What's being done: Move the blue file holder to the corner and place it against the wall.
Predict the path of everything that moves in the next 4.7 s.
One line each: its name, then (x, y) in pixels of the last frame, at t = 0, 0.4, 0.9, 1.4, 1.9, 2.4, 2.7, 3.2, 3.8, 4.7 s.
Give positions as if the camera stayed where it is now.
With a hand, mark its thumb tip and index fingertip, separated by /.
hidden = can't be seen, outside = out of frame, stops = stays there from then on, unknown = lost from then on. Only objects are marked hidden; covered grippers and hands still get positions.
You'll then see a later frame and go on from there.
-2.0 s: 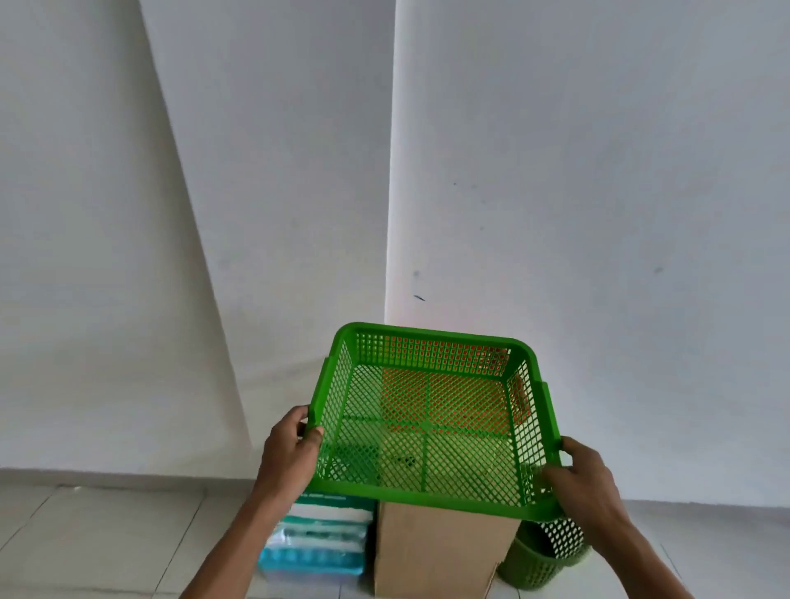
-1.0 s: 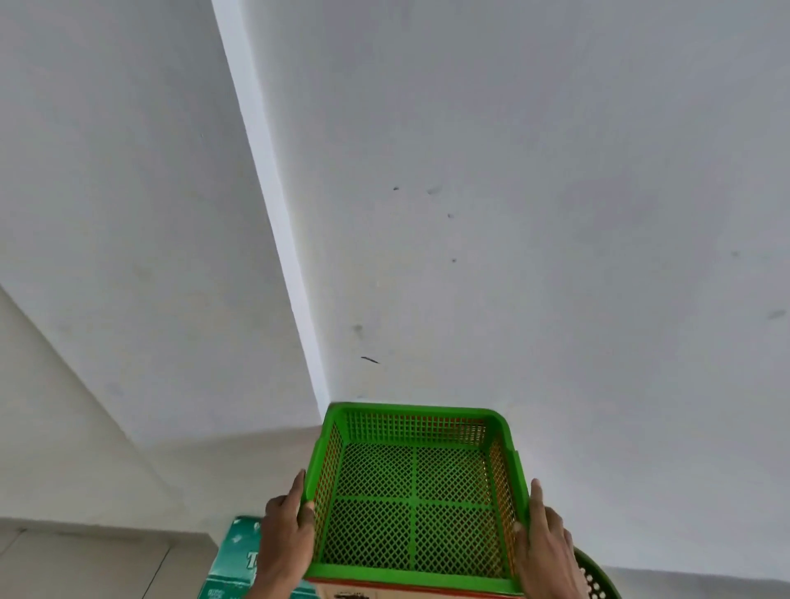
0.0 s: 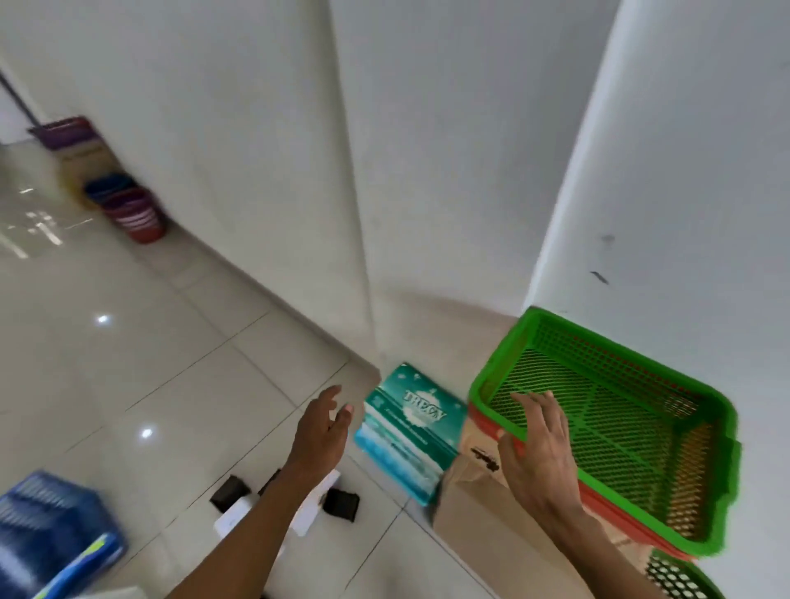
blue file holder: (52, 537) (52, 537) (52, 537) (52, 537) (52, 537) (52, 537) (52, 537) (52, 537) (40, 545) outside
left hand: (348, 408)/(343, 390) (57, 577)/(67, 562) outside outside outside outside outside outside outside outside
right hand: (505, 439)/(515, 401) (232, 528)/(223, 497) outside outside outside outside outside outside (47, 485)/(48, 486) outside

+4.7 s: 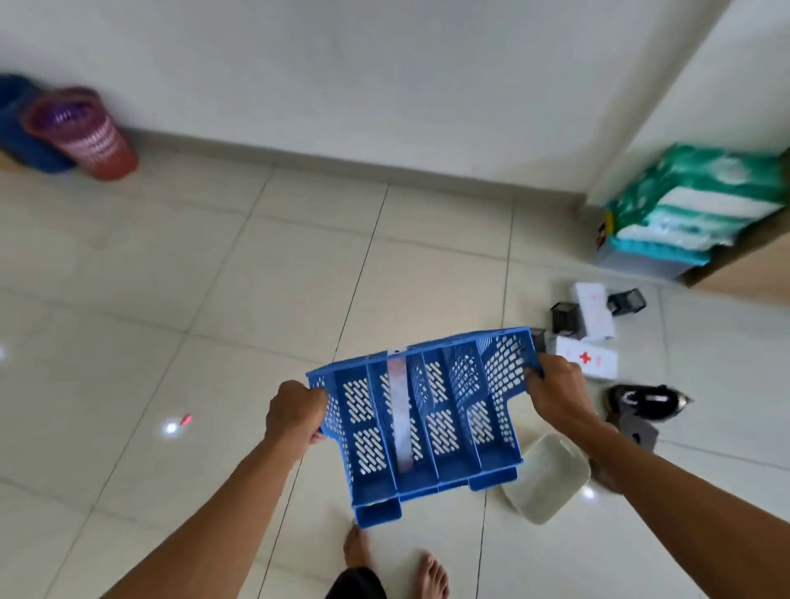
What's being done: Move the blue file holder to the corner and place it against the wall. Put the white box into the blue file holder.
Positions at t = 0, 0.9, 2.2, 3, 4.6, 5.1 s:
blue file holder: (422, 422) (537, 196) (533, 218) (539, 210) (546, 218) (546, 218)
white box with red cross: (585, 358) (585, 358) (585, 358) (585, 358) (576, 359) (580, 316)
left hand: (322, 399)/(320, 409) (482, 124)/(481, 131) (512, 173)/(515, 173) (522, 172)/(518, 180) (588, 353)/(587, 354) unknown
right hand: (531, 370)/(528, 382) (648, 160)/(641, 166) (515, 285)/(523, 284) (525, 282)/(530, 282) (601, 357)/(590, 367) unknown

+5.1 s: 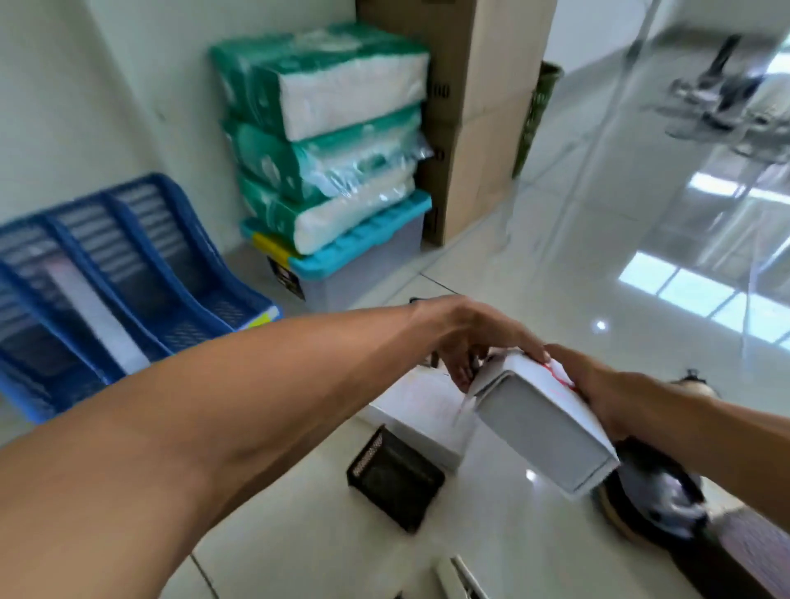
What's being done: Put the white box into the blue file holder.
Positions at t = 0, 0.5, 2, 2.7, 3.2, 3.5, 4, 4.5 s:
white box with red cross: (421, 437) (328, 345) (22, 375) (27, 364) (33, 358) (19, 356) (29, 359) (29, 359)
white box with red text: (420, 414) (420, 414) (420, 414) (420, 414) (420, 414) (420, 414) (420, 414) (400, 388)

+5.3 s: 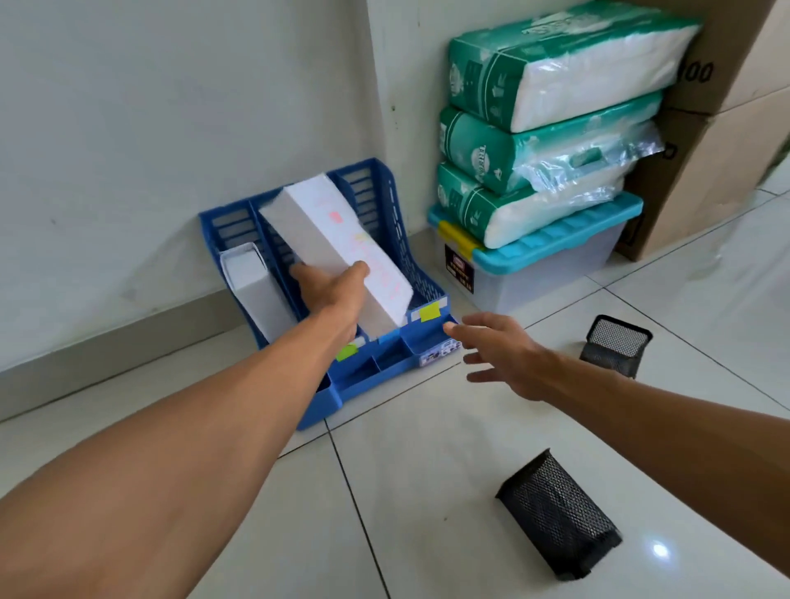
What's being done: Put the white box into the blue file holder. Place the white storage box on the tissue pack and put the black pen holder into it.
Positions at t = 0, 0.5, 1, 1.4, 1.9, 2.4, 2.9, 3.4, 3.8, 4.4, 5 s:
white box with red text: (337, 251) (366, 214) (328, 219) (345, 240) (352, 246) (359, 253) stops
left hand: (363, 267)/(326, 265) (392, 247)/(356, 243) (363, 252)/(322, 251) (370, 270)/(330, 274) unknown
right hand: (444, 326)/(455, 325) (554, 369)/(556, 366) (518, 379)/(520, 374) (573, 388)/(574, 382) (629, 404)/(630, 398) (635, 427)/(639, 427) (650, 482)/(650, 471) outside outside unknown

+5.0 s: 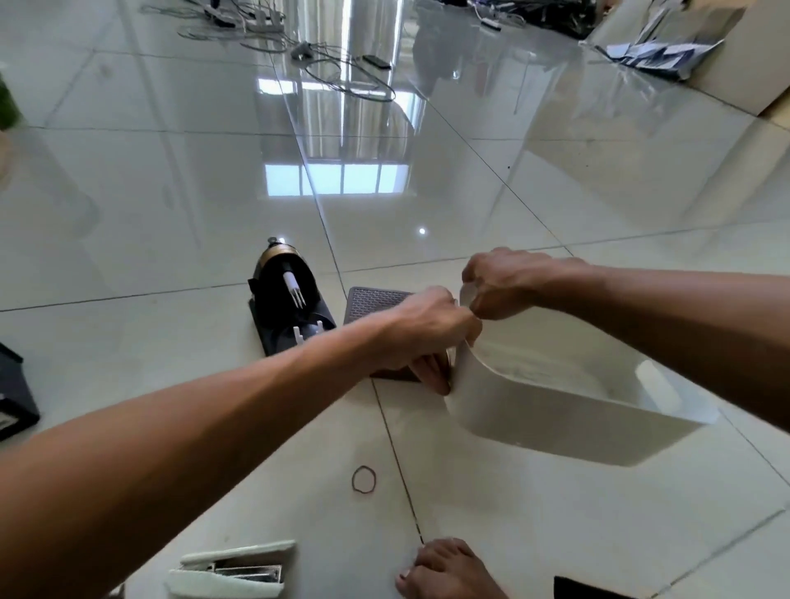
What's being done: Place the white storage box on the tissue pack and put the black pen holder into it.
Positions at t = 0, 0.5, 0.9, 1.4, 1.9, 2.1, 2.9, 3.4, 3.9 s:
white plastic storage box: (574, 383) (223, 233) outside hidden hidden hidden hidden hidden hidden
black mesh pen holder with label: (15, 393) (15, 393) (15, 393) (15, 393) (15, 393) (15, 393) outside outside outside
black mesh pen holder: (52, 594) (52, 594) (52, 594) (52, 594) (52, 594) (52, 594) (52, 594) (68, 568) outside
left hand: (468, 340)/(461, 353) (54, 244)/(67, 259) outside unknown
right hand: (471, 304)/(459, 287) (206, 216)/(181, 119) outside unknown

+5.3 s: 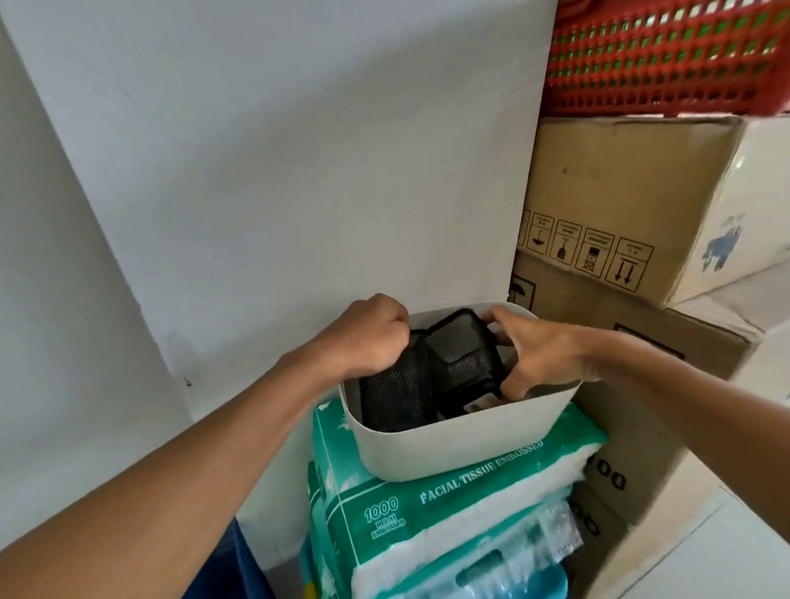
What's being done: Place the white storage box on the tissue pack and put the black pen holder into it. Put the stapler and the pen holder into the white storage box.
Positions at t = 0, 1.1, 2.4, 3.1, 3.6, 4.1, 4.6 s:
black mesh pen holder with label: (464, 358) (435, 367) (436, 366) (424, 377) (424, 377) hidden hidden
black mesh pen holder: (397, 389) (395, 374) (399, 392) (372, 382) (372, 382) hidden hidden
left hand: (394, 330)/(410, 346) (421, 416)/(379, 358) (411, 411)/(380, 347) (347, 385)/(320, 342) outside outside outside
right hand: (501, 401)/(472, 328) (421, 368)/(443, 327) (418, 364)/(430, 353) (424, 413)/(437, 354) outside outside outside

